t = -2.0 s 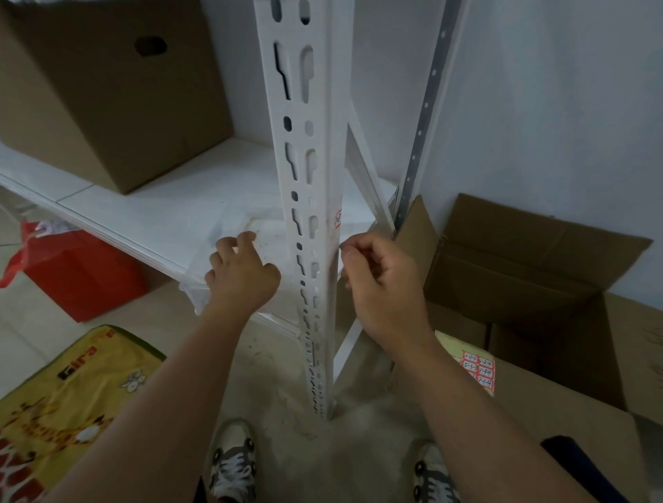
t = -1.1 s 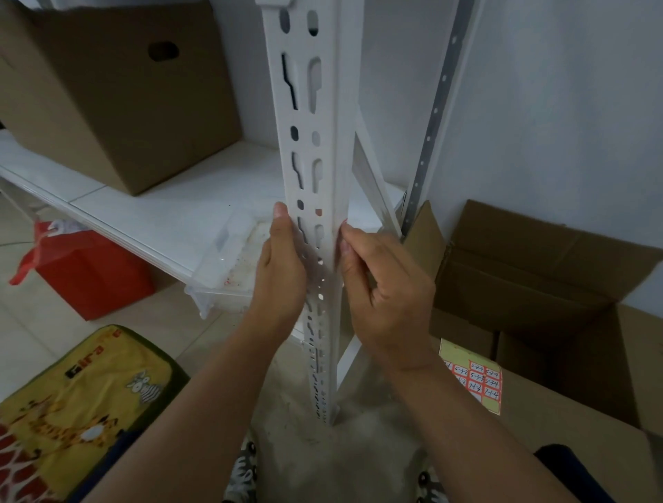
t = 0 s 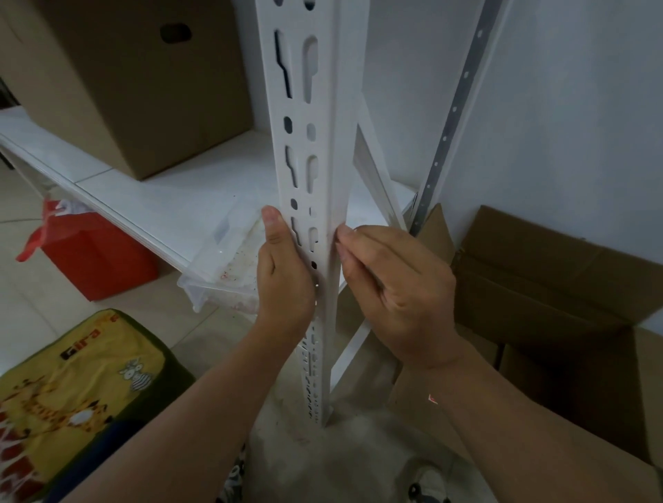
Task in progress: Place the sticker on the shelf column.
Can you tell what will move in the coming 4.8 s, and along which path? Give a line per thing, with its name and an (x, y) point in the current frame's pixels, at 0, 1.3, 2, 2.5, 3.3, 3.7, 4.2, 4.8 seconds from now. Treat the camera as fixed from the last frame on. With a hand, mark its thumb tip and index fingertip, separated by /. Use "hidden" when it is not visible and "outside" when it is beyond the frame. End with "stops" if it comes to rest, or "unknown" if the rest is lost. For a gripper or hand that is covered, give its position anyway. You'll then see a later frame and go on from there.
left hand: (273, 209)/(329, 227) (278, 210)/(329, 230) (276, 208)/(336, 232) (275, 206)/(349, 227) (277, 206)/(345, 231) (278, 206)/(343, 227) (276, 202)/(340, 215) (276, 205)/(337, 227)
right hand: (347, 242)/(349, 223) (354, 237)/(350, 226) (350, 238)/(343, 233) (345, 235)/(340, 236) (335, 244)/(333, 235) (333, 239)/(333, 231) (337, 235)/(335, 235) (336, 232)/(331, 235)

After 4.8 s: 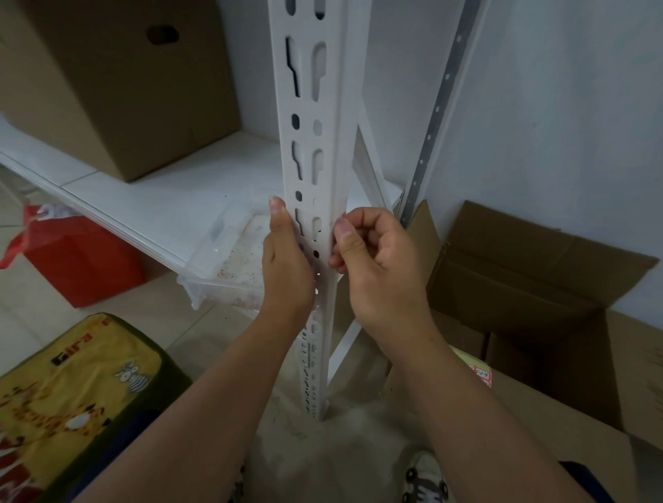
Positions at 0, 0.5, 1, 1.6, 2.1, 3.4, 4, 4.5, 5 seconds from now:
left hand: (279, 199)/(338, 217) (280, 199)/(331, 221) (279, 196)/(339, 225) (280, 196)/(340, 210) (275, 199)/(329, 213) (359, 246)/(356, 244) (286, 221)/(304, 241) (269, 223)/(268, 242) (287, 256)/(277, 254)
right hand: (337, 222)/(333, 225) (352, 227)/(344, 232) (339, 218)/(336, 226) (335, 221)/(334, 232) (342, 235)/(333, 239) (398, 253)/(349, 261) (380, 261)/(343, 236) (351, 245)/(346, 211) (343, 241)/(341, 224)

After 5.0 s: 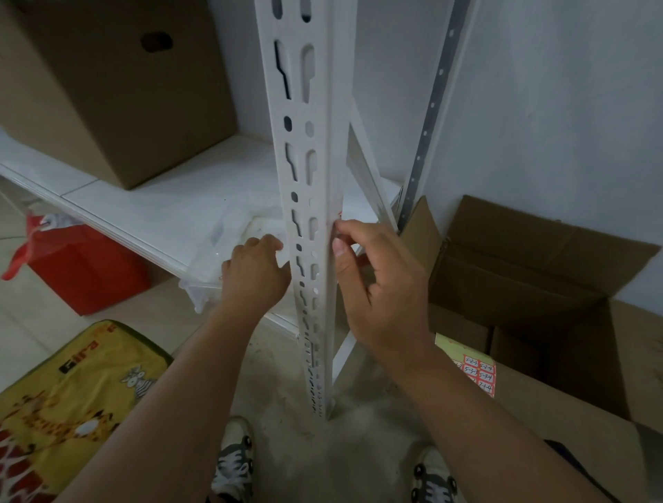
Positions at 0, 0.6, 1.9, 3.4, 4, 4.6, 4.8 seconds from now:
left hand: (287, 257)/(277, 256) (271, 222)/(288, 227) (276, 218)/(321, 232) (279, 217)/(319, 232) (277, 221)/(315, 235) stops
right hand: (340, 240)/(338, 224) (342, 232)/(340, 225) (348, 229)/(344, 216) (346, 221)/(343, 216) (342, 217)/(342, 223) stops

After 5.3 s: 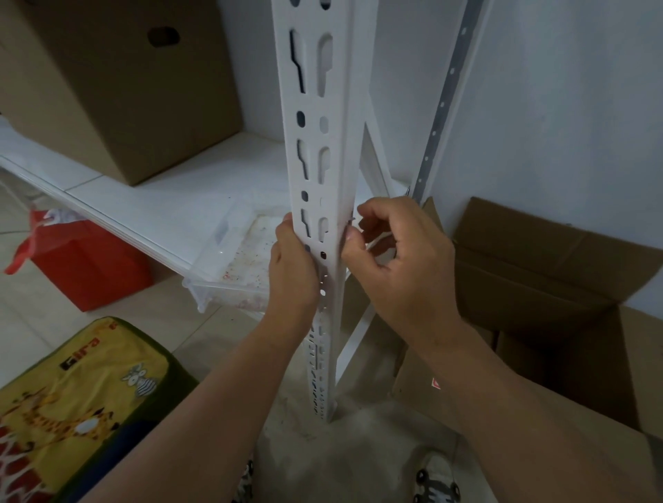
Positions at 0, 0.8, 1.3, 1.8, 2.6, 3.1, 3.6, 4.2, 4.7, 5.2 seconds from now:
small red-and-white sticker: (352, 220) (351, 241) (363, 239) (371, 247) (380, 252) (382, 252) (375, 249) (379, 246) (377, 243) hidden
left hand: (285, 219)/(326, 234) (284, 222)/(320, 240) (303, 230)/(289, 212) (354, 242)/(357, 246) (373, 253)/(369, 248) (368, 250)/(378, 241) (373, 250)/(378, 246) (373, 247)/(382, 245) (365, 247)/(376, 230) (354, 255)/(379, 235)
right hand: (352, 222)/(355, 215) (353, 241)/(348, 249) (384, 248)/(363, 251) (395, 249)/(369, 257) (385, 262)/(372, 258) (386, 259)/(380, 261) (381, 252)/(371, 258) (388, 240)/(383, 229) (382, 249)/(380, 222) (386, 248)/(378, 232)

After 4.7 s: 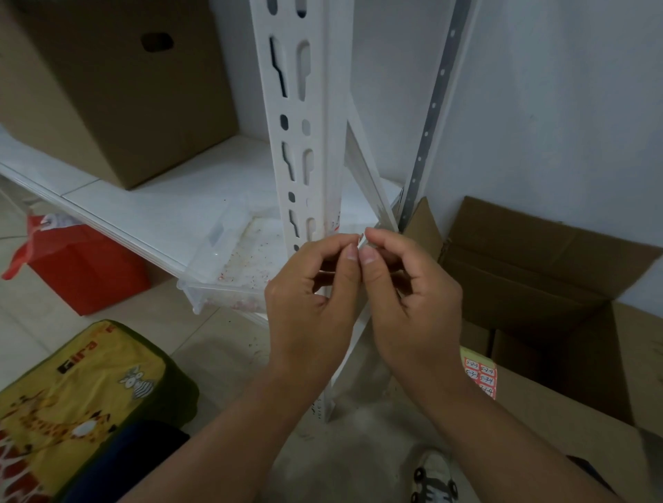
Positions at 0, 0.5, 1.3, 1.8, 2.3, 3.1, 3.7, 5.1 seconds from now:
left hand: (351, 246)/(362, 229) (340, 254)/(365, 233) (336, 252)/(351, 233) (334, 243)/(341, 236) (266, 209)/(265, 221) (279, 249)/(258, 227) (288, 219)/(323, 236) (285, 225)/(313, 245)
right hand: (367, 247)/(365, 221) (372, 246)/(364, 231) (368, 247)/(362, 240) (360, 268)/(336, 231) (358, 240)/(348, 226) (347, 232)/(343, 214) (344, 215)/(333, 211) (340, 218)/(334, 222)

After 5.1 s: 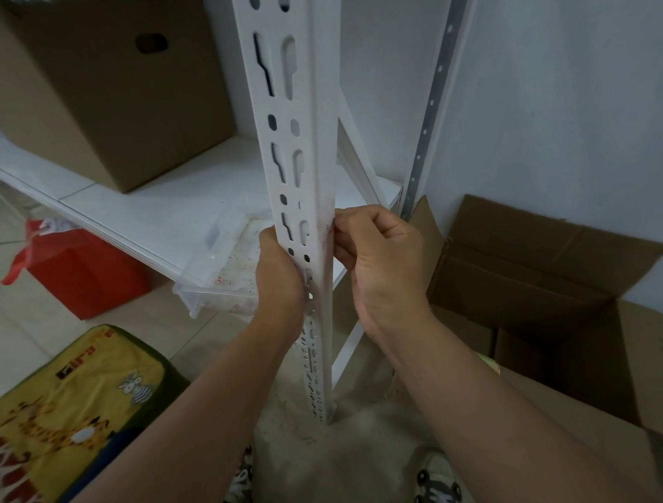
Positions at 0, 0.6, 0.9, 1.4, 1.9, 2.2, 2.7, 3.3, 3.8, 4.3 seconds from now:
left hand: (280, 228)/(308, 248) (276, 227)/(309, 240) (280, 230)/(306, 246) (281, 229)/(307, 250) (274, 228)/(309, 238) (275, 228)/(310, 238) (276, 230)/(310, 241) (276, 229)/(309, 243) (275, 229)/(309, 244) (266, 230)/(304, 240)
right hand: (335, 220)/(328, 224) (341, 220)/(334, 215) (341, 218)/(334, 215) (344, 219)/(339, 222) (348, 217)/(345, 205) (336, 223)/(334, 217) (335, 215)/(335, 225) (334, 219)/(334, 213) (331, 215)/(328, 227) (363, 221)/(345, 222)

